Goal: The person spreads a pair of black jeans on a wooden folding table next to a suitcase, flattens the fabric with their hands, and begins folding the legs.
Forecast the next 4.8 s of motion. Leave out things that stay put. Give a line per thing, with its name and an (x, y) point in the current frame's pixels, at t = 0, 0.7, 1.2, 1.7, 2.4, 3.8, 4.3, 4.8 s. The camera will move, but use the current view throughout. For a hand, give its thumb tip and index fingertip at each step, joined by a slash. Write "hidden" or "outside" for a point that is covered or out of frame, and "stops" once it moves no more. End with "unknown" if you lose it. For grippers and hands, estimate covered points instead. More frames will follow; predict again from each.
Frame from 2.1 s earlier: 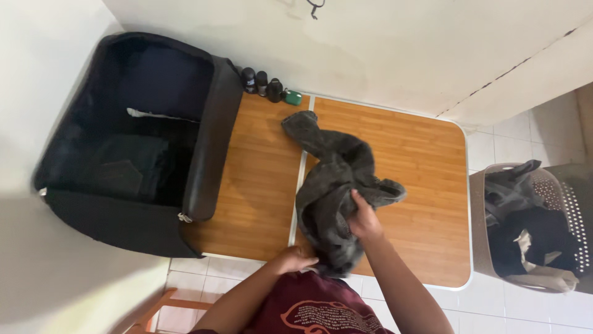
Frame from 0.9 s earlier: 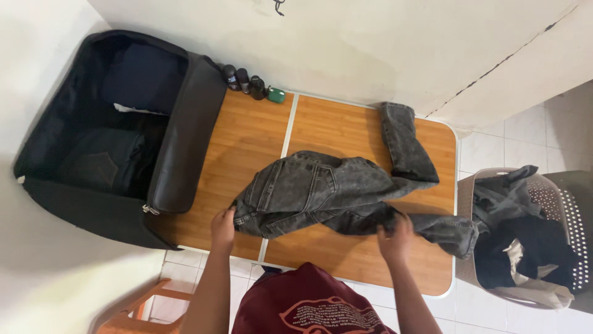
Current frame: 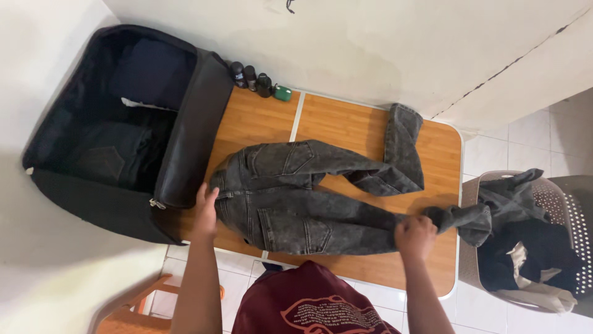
faded black jeans: (329, 195) (317, 191) (344, 189) (342, 193) (340, 192) (358, 202) (360, 203) (363, 200)
left hand: (215, 191)/(206, 183) (242, 207)/(236, 195) (322, 254)/(333, 245) (321, 269)/(334, 247) (307, 259)/(307, 240) (288, 214)/(291, 203) (306, 236)/(310, 222) (314, 192)/(317, 200)
right hand: (404, 223)/(406, 224) (316, 242)/(317, 220) (312, 196)/(321, 181) (345, 183)/(348, 182) (344, 191)/(345, 179) (318, 202)/(317, 200) (313, 200)/(312, 197) (316, 208)/(318, 206)

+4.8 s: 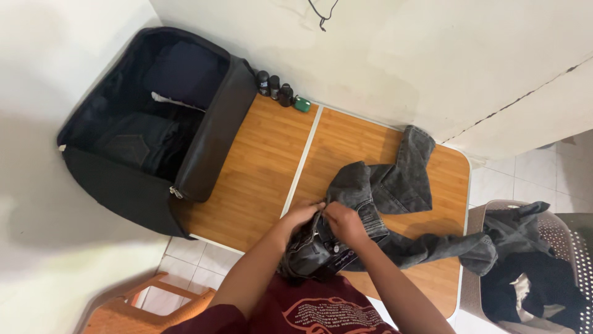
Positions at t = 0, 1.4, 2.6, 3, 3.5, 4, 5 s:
faded black jeans: (371, 213) (359, 211) stops
left hand: (323, 201)/(325, 210) (292, 209)/(290, 208) (294, 210)/(290, 206) (295, 206)/(297, 206) (306, 207)/(308, 204) (294, 203)/(300, 200) (307, 215)/(304, 212)
right hand: (325, 216)/(327, 214) (313, 230)/(310, 209) (318, 225)/(323, 213) (320, 207)/(313, 213) (315, 203)/(314, 206) (311, 206)/(315, 210) (315, 207)/(313, 227)

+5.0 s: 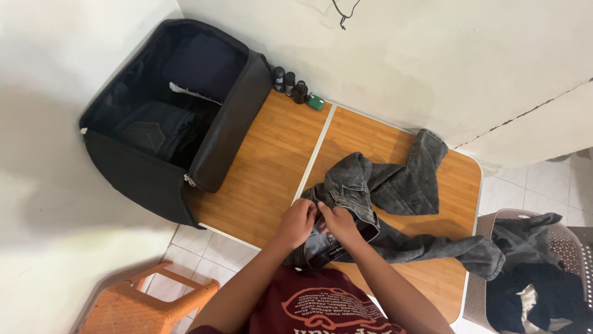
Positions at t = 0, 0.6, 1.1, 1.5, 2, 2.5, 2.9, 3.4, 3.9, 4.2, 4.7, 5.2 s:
faded black jeans: (369, 212) (370, 210) (369, 210) (369, 211) (370, 211) (357, 203) (348, 197) (334, 195) (317, 188) (311, 192) (318, 201) (321, 204)
left hand: (315, 210)/(312, 207) (316, 206)/(313, 204) (316, 205)/(316, 208) (316, 207)/(315, 204) (317, 208)/(315, 207) (275, 181)/(274, 181) (295, 242)/(297, 222) (253, 238)/(245, 232) (234, 215)/(223, 211) (231, 210)/(219, 203) (228, 206)/(216, 211) (228, 207)/(223, 207)
right hand: (323, 204)/(321, 223) (325, 203)/(317, 216) (325, 208)/(319, 225) (321, 209)/(317, 225) (319, 215)/(320, 231) (345, 213)/(344, 208) (326, 231)/(351, 198) (323, 150)/(328, 150) (319, 179)/(322, 176) (383, 251)/(400, 245) (447, 323)/outside (479, 323)/(479, 319)

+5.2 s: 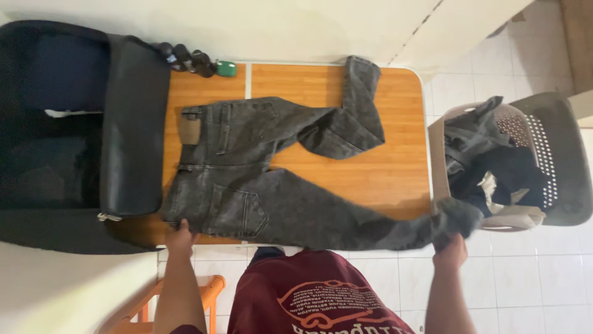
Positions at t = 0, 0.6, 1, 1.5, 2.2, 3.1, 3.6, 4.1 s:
faded black jeans: (278, 174) (276, 176) (274, 173) (273, 176) (269, 175) (271, 175) (281, 178) (287, 186)
left hand: (185, 215)/(182, 216) (241, 207)/(236, 194) (275, 182)/(282, 174) (267, 181)/(265, 172) (309, 249)/(312, 233) (336, 251)/(339, 255) (343, 266)/(334, 250) (359, 290)/(347, 269)
right hand: (454, 225)/(453, 220) (433, 226)/(435, 228) (334, 235)/(339, 226) (366, 250)/(371, 246) (352, 249)/(345, 244) (348, 252)/(355, 249) (367, 243)/(380, 237) (379, 259)/(383, 250)

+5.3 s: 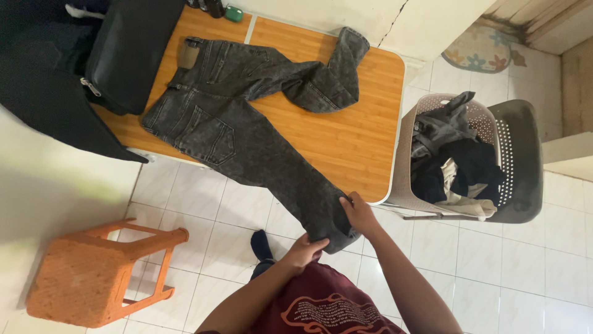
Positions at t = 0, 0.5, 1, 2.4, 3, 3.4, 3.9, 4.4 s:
faded black jeans: (250, 111) (255, 110) (253, 114) (247, 118) (244, 115) (242, 109) (230, 112) (236, 118)
left hand: (330, 239)/(327, 234) (332, 233)/(340, 234) (335, 236)/(332, 247) (232, 182)/(224, 162) (195, 143)/(186, 128) (198, 153)/(183, 126) (184, 135)/(171, 116) (192, 115)/(194, 105)
right hand: (342, 198)/(348, 201) (360, 237)/(353, 230) (391, 215)/(394, 212) (367, 186)/(373, 191) (316, 166)/(327, 153) (239, 122)/(249, 114) (208, 115)/(219, 121) (256, 108)/(254, 121)

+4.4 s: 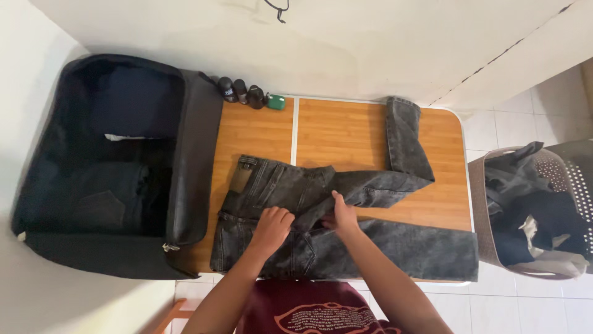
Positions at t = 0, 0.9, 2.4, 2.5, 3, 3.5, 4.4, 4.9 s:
faded black jeans: (324, 215) (332, 217) (336, 217) (335, 217) (334, 221) (334, 222) (348, 217) (350, 214)
left hand: (289, 227)/(292, 219) (273, 188)/(260, 172) (288, 213)/(282, 215) (284, 214)/(278, 215) (284, 218)/(278, 203) (286, 222)/(290, 207) (285, 200)/(268, 181) (296, 208)/(269, 181)
right hand: (335, 194)/(332, 205) (362, 199)/(358, 197) (407, 196)/(400, 188) (396, 203)/(396, 205) (411, 190)/(401, 201) (436, 181)/(427, 184) (495, 202)/(492, 190) (504, 197)/(498, 193)

